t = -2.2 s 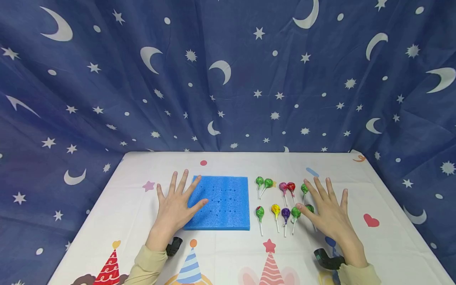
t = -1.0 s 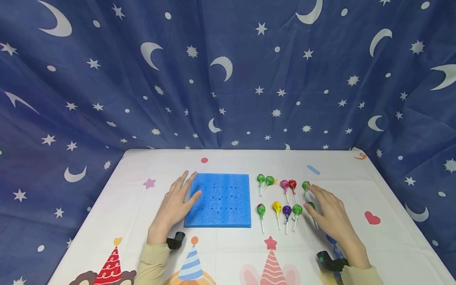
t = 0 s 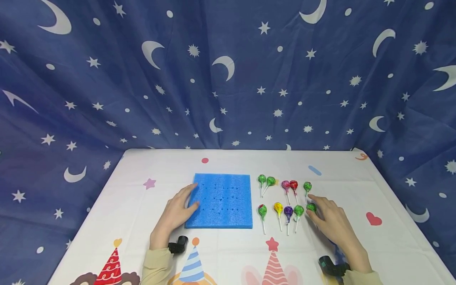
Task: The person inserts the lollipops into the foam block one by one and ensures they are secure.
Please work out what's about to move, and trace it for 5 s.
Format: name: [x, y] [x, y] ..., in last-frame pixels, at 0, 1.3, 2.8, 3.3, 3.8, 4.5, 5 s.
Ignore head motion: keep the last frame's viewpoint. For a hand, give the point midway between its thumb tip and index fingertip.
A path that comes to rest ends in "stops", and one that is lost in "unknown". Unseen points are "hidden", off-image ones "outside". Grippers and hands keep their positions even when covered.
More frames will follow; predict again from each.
green lollipop: [311, 209] [312, 209] [291, 194] [273, 192] [256, 189] [238, 188] [225, 184]
right hand: [307, 203] [308, 207] [287, 193] [270, 192] [253, 189] [235, 187] [223, 184]

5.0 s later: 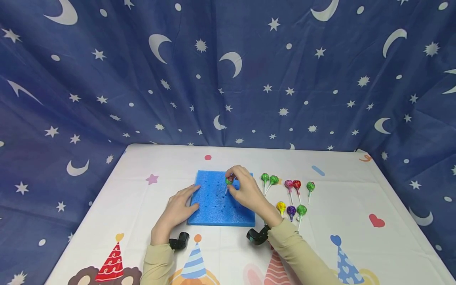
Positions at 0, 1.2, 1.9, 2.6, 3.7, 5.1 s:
green lollipop: [229, 182] [210, 174] [206, 172] stops
right hand: [227, 182] [208, 172] [202, 174] [202, 175] [223, 185] [269, 197]

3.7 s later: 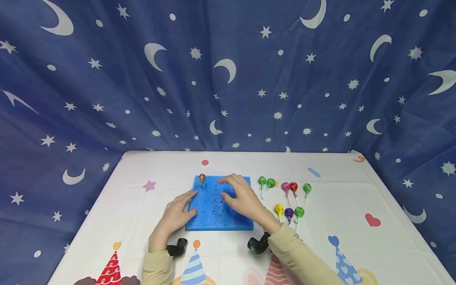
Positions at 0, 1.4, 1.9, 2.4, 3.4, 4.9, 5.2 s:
right hand: [220, 189] [266, 200] [280, 204] [291, 205] [296, 209] [297, 207] [298, 205]

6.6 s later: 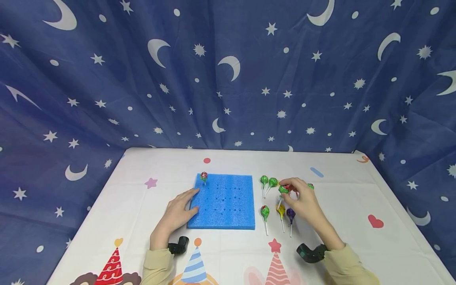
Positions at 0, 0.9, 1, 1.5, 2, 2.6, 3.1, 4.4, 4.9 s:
green lollipop: [284, 191] [257, 182] [255, 182] [242, 178] [233, 176] [225, 176] [222, 176] [218, 177] [216, 178]
right hand: [281, 190] [254, 182] [251, 181] [239, 176] [231, 174] [222, 175] [219, 175] [214, 175] [214, 177]

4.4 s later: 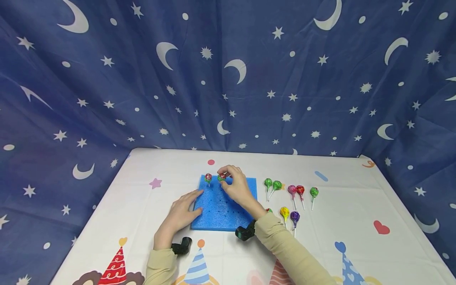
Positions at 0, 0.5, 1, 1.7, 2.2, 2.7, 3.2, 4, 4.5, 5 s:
right hand: [219, 177] [218, 179] [218, 179] [224, 180] [238, 185] [258, 192] [277, 202] [293, 214] stops

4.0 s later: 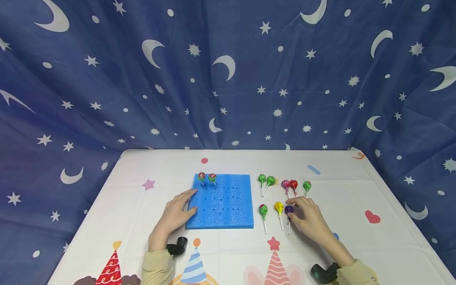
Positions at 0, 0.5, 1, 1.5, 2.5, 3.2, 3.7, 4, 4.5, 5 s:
purple lollipop: [289, 211] [289, 211] [290, 211] [293, 210] [277, 193] [254, 184] [241, 181] [236, 179] [232, 177] [230, 178]
right hand: [287, 209] [285, 210] [285, 212] [290, 209] [273, 192] [250, 183] [237, 179] [233, 177] [229, 177] [227, 177]

